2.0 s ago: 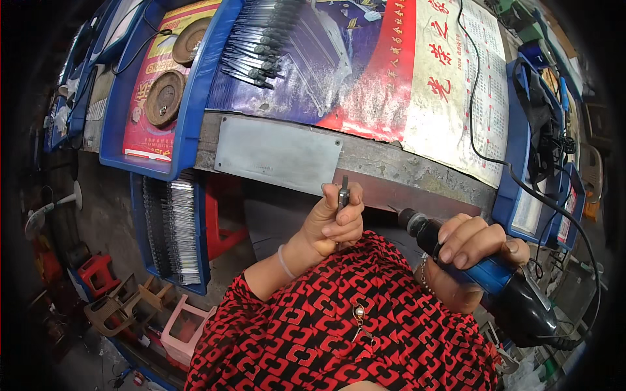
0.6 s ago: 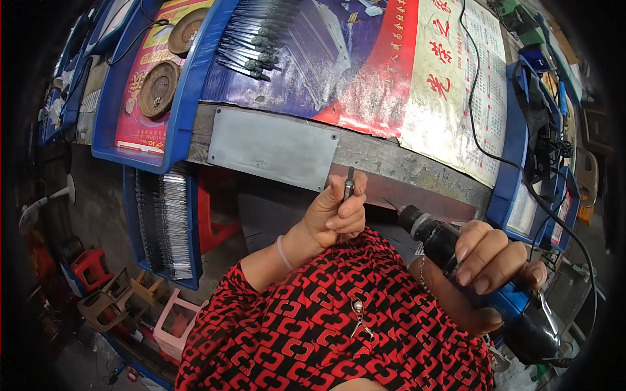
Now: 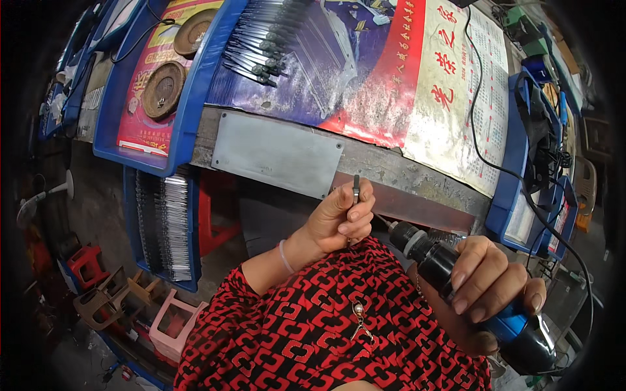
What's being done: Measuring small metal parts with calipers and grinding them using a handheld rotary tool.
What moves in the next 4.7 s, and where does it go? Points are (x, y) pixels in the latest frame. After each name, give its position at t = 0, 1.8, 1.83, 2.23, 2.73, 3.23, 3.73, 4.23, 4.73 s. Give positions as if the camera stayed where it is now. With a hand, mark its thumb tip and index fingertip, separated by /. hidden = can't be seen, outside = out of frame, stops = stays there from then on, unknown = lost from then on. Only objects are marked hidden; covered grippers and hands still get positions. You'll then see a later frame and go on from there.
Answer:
blue and black corded rotary tool: (494, 313) (453, 262) (453, 262) (448, 260) (385, 210) (373, 193) (377, 201) (438, 260) (406, 260)
slim metal part with dark tip: (355, 194) (345, 214) (347, 213) (349, 212) (353, 209) (353, 214) (355, 214) (355, 205) (355, 211)
left hand: (340, 185)/(362, 199) (345, 217)/(346, 214) (346, 216)/(348, 213) (352, 215)/(352, 216) (354, 212)/(357, 231) (352, 214)/(356, 227) (353, 212)/(358, 227) (356, 214)/(364, 223) (357, 219)/(364, 229)
right hand: (477, 357)/(539, 296) (445, 288)/(472, 236) (446, 288)/(473, 235) (436, 292)/(467, 233) (363, 229)/(371, 194) (361, 218)/(365, 191) (363, 222)/(371, 201) (420, 301)/(464, 234) (386, 292)/(425, 248)

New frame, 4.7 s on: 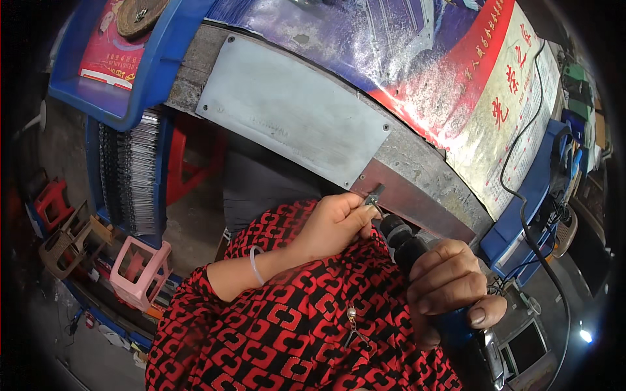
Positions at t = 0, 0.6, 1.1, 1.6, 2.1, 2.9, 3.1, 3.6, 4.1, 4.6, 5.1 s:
right hand: (418, 340)/(477, 316) (416, 345)/(482, 321) (402, 336)/(449, 314) (404, 337)/(455, 308) (418, 338)/(476, 309) (413, 335)/(462, 304) (411, 336)/(465, 307) (412, 340)/(469, 309) (400, 336)/(455, 309) (421, 338)/(477, 307) (418, 338)/(468, 308)

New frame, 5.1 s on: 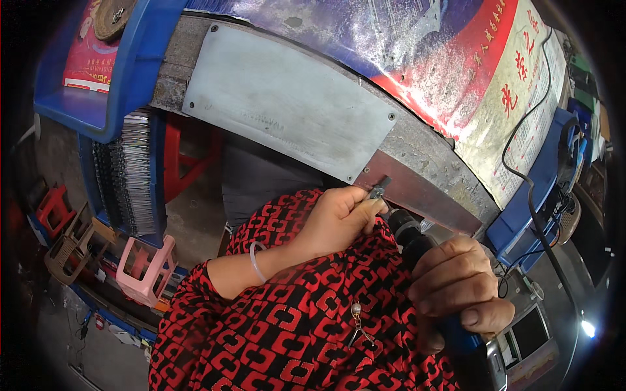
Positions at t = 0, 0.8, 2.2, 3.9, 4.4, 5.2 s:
blue and black corded rotary tool: (458, 326) (431, 143) (444, 160) (507, 227) (506, 227) (494, 272)
slim metal part with dark tip: (377, 192) (388, 207) (365, 206) (136, 198) hidden hidden
left hand: (379, 203)/(381, 215) (374, 219)/(387, 209) (355, 212)/(361, 211) (136, 193)/(136, 193) (139, 195)/(140, 201) unknown
right hand: (423, 344)/(474, 317) (421, 158)/(453, 132) (341, 239)/(338, 236) (500, 260)/(523, 156) (490, 257)/(513, 163) (477, 305)/(497, 239)

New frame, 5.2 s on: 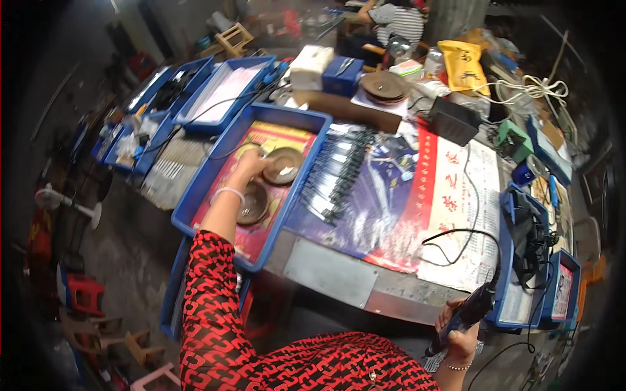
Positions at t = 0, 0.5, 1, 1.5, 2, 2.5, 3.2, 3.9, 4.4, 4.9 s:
blue and black corded rotary tool: (462, 317) (461, 314) (507, 319) (498, 340) (493, 334) (491, 335) (485, 323) (468, 327) (468, 304) (466, 301)
round brown dish: (283, 166) (272, 161) (329, 190) (396, 209) (406, 210) (415, 213) (245, 162) (275, 168) (287, 167) (283, 168)
pile of tiny silver screws: (285, 173) (275, 168) (328, 207) (392, 221) (396, 232) (402, 234) stops
left hand: (270, 161)/(263, 158) (257, 158)/(258, 159) (309, 175)/(308, 175) (385, 196)/(382, 189) (397, 196)/(397, 189) (403, 210)/(411, 202) (225, 168)/(227, 166) (257, 165)/(257, 162) (273, 163)/(270, 162) (276, 180)/(272, 172)
right hand: (452, 334)/(454, 300) (449, 333)/(448, 301) (510, 331)/(512, 300) (494, 350)/(499, 322) (489, 346)/(494, 319) (483, 347)/(490, 318) (483, 333)/(486, 306) (462, 343)/(461, 309) (458, 316)/(457, 287) (456, 315)/(451, 287)

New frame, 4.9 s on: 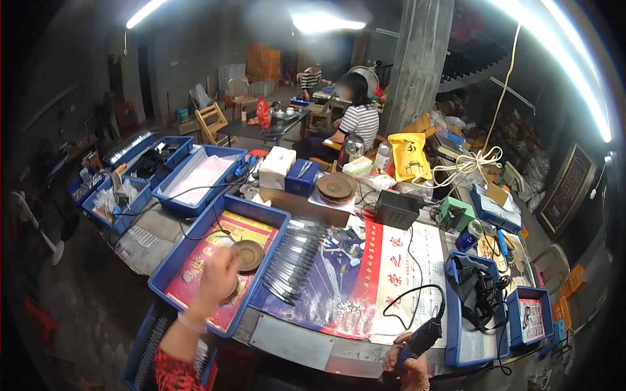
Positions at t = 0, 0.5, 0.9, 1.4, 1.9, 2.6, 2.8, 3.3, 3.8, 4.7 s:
blue and black corded rotary tool: (413, 348) (384, 341) (375, 338) (387, 358) (408, 373) (407, 353) (406, 351) (394, 355) (389, 363) (437, 365)
left hand: (237, 266)/(234, 259) (289, 376)/(282, 368) (297, 354)/(293, 346) (304, 345)/(301, 336) (297, 355)/(291, 344) unknown
right hand: (405, 360)/(396, 341) (379, 354)/(368, 336) (365, 352)/(360, 333) (371, 376)/(369, 353) (394, 390)/(389, 367) (407, 369)/(391, 352) (406, 366)/(388, 351) (394, 371)/(375, 354) (389, 376)/(373, 357) (448, 373)/(438, 352)

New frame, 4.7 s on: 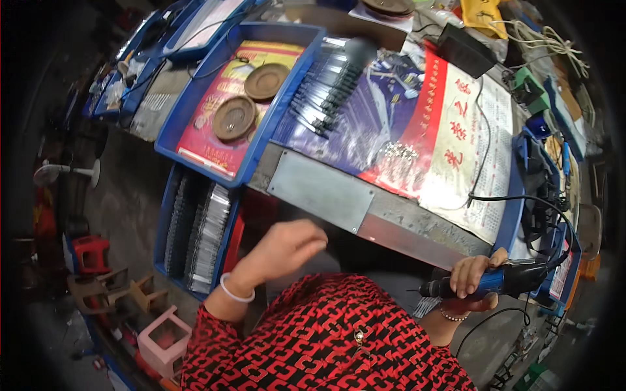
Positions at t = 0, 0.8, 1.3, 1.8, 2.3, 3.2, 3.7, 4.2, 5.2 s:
blue and black corded rotary tool: (489, 282) (476, 282) (471, 282) (467, 285) (484, 292) (490, 254) (487, 254) (486, 226) (487, 195)
slim metal part with dark tip: hidden hidden (322, 103) (321, 108) (362, 251) (366, 235) (367, 242) (362, 229) (379, 220)
left hand: (321, 245)/(321, 241) (315, 110)/(322, 107) (313, 116)/(319, 110) (333, 113)/(333, 102) (371, 245)/(374, 237) (364, 234)/(369, 234) (363, 241)/(368, 244) (358, 230)/(364, 229) (377, 221)/(378, 222)
right hand: (495, 302)/(495, 263) (469, 302)/(475, 264) (459, 300)/(463, 264) (450, 304)/(455, 267) (468, 306)/(472, 268) (495, 257)/(498, 226) (493, 253)/(499, 225) (500, 232)/(508, 199) (488, 182)/(504, 171)

